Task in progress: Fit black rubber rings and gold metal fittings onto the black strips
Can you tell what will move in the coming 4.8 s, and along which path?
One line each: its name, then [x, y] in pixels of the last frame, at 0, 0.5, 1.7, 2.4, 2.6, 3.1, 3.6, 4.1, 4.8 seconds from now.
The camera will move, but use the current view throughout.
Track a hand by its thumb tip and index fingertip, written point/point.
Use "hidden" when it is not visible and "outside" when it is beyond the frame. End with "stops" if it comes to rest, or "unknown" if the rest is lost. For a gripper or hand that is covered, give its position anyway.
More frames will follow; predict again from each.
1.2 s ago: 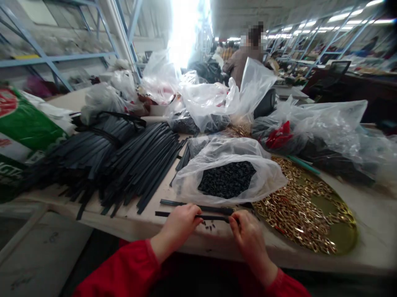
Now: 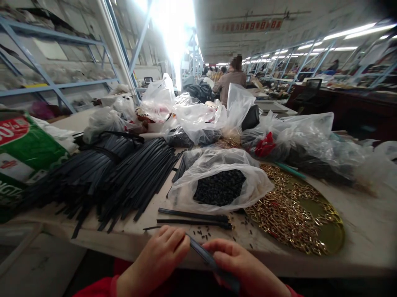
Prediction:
black strip: [200, 250] [167, 230] [188, 219] [192, 230] [194, 237] [198, 238] [205, 241] [212, 250] [210, 246]
black rubber ring: hidden hidden [210, 191] [206, 220] [205, 229] [207, 234] [210, 237] [212, 249] hidden
left hand: [183, 247]/[192, 244] [172, 206]/[172, 198] [190, 219]/[196, 220] [199, 226]/[199, 239] [199, 236]/[199, 248] [204, 238]/[207, 249] [210, 243]/[211, 258] [214, 255]/[210, 270] [213, 249]/[208, 256]
right hand: [210, 252]/[200, 254] [196, 284]/[191, 281] [211, 191]/[211, 192] [210, 222]/[208, 217] [208, 231]/[207, 226] [209, 234]/[207, 231] [210, 237]/[211, 235] [218, 243]/[218, 239] [267, 227]/[264, 228]

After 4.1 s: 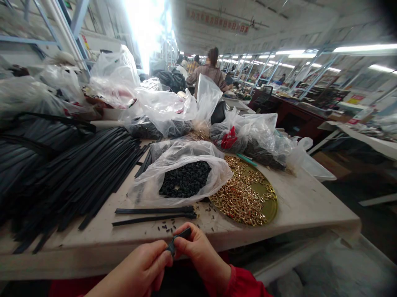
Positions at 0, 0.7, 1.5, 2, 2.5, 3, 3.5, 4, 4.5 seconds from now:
black strip: [172, 246] [171, 242] [178, 231] [159, 229] [157, 232] [157, 234] [164, 240] stops
gold metal fitting: hidden [220, 210] [211, 204] [171, 229] [174, 217] [165, 228] [165, 245] stops
left hand: [173, 251]/[169, 266] [174, 243]/[169, 252] [180, 229]/[177, 242] [167, 229]/[166, 236] [158, 232]/[160, 244] [166, 235]/[165, 241] [168, 238]/[163, 249] [168, 246]/[161, 250] [164, 243]/[161, 253]
right hand: [178, 238]/[180, 233] [225, 212]/[223, 213] [214, 202]/[211, 201] [165, 239]/[164, 223] [177, 216]/[178, 212] [166, 229]/[170, 230] [169, 231]/[169, 242] [170, 236]/[172, 247] [167, 236]/[171, 240]

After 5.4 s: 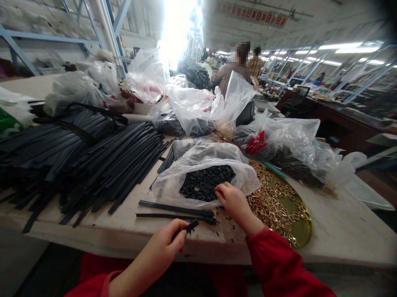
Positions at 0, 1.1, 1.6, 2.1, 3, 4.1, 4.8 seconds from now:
black strip: [184, 230] [184, 225] [185, 232] [182, 235] [184, 254] [189, 277] [187, 280]
gold metal fitting: [189, 233] [190, 229] [186, 234] [189, 234] [197, 251] hidden hidden
black rubber ring: [216, 191] [198, 218] [195, 227] [190, 235] [185, 256] [191, 280] [188, 280]
left hand: [187, 233]/[192, 234] [189, 226]/[186, 236] [186, 238]/[195, 226] [185, 236]/[182, 231] [189, 261]/[190, 256] [192, 282]/[194, 272] [189, 286]/[186, 282]
right hand: [217, 193]/[216, 195] [198, 217]/[201, 222] [196, 224]/[195, 225] [191, 232]/[187, 231] [185, 255]/[192, 251] [193, 281]/[194, 275] [193, 280]/[191, 283]

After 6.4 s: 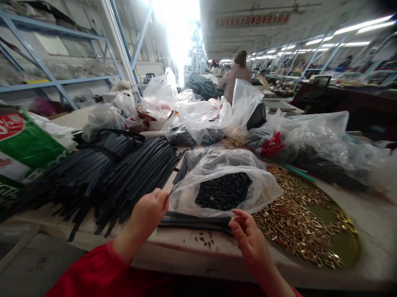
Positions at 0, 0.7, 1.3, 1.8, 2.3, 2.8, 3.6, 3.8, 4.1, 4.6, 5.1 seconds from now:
black strip: [167, 196] [197, 242] [196, 239] [202, 240] [203, 242] [201, 243] [202, 241] [203, 242] [203, 246] [205, 258] [209, 264]
black rubber ring: hidden [215, 198] [216, 202] [223, 220] [220, 223] [218, 224] [211, 236] [210, 238] [211, 237] [211, 252] [215, 261]
left hand: [165, 200]/[165, 202] [204, 236]/[208, 234] [202, 232]/[207, 231] [203, 241]/[205, 243] [203, 246]/[205, 252] [201, 247]/[205, 252] [205, 246]/[209, 258] [205, 245]/[209, 257] [206, 249]/[209, 261] [202, 261]/[204, 281] [208, 267]/[212, 282]
right hand: [234, 223]/[232, 212] [217, 197]/[218, 198] [220, 200]/[215, 199] [225, 221]/[219, 215] [221, 226]/[223, 220] [221, 225]/[222, 226] [214, 237]/[215, 242] [213, 239]/[214, 240] [215, 237]/[216, 243] [213, 255]/[212, 244] [218, 261]/[215, 255]

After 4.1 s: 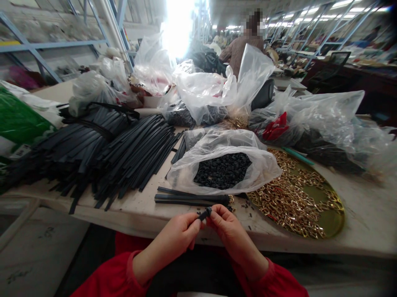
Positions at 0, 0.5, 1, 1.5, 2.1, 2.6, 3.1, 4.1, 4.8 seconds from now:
black strip: [200, 219] [201, 228] [204, 234] [202, 235] [204, 238] [201, 237] [212, 226] [208, 230] [206, 222]
black rubber ring: [208, 211] [207, 223] [210, 231] [206, 234] [209, 238] hidden hidden hidden hidden
gold metal fitting: hidden hidden hidden hidden hidden hidden hidden [252, 193] [213, 212]
left hand: [202, 221]/[205, 231] [198, 231]/[200, 247] [204, 236]/[207, 248] [200, 236]/[201, 250] [204, 240]/[207, 253] [205, 242]/[199, 254] [214, 228]/[208, 214] [213, 230]/[209, 239] [209, 223]/[208, 232]
right hand: [211, 211]/[212, 216] [209, 226]/[208, 217] [213, 231]/[210, 226] [208, 236]/[206, 232] [210, 237]/[209, 234] [214, 232]/[213, 226] [214, 232]/[213, 226] [256, 193]/[253, 192] [219, 210]/[217, 209]

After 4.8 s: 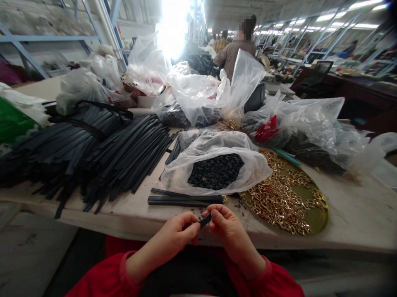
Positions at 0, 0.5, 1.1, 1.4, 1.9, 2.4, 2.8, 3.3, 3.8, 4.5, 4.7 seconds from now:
black strip: [200, 223] [197, 218] [198, 222] [202, 224] [203, 226] [195, 212] [195, 213] [191, 200] [191, 199] [194, 204] [193, 206]
gold metal fitting: [207, 213] [202, 210] [201, 219] [200, 224] [198, 228] [196, 214] [200, 215] hidden hidden hidden hidden
black rubber ring: hidden hidden hidden hidden hidden hidden [216, 177] [216, 177] [201, 197] [204, 199] [202, 202]
left hand: [202, 224]/[201, 234] [202, 220]/[205, 226] [205, 223]/[201, 230] [204, 227]/[201, 234] [204, 233]/[195, 238] [202, 217]/[201, 219] [201, 214]/[198, 219] [197, 198]/[194, 205] [201, 198]/[196, 201] [200, 207]/[200, 208] [199, 209]/[200, 209]
right hand: [212, 211]/[210, 210] [206, 210]/[202, 205] [204, 218]/[204, 223] [208, 215]/[207, 223] [200, 227]/[204, 227] [217, 180]/[215, 184] [219, 179]/[216, 178] [217, 177]/[214, 172] [202, 198]/[203, 197] [202, 204]/[201, 200] [200, 209]/[199, 205]

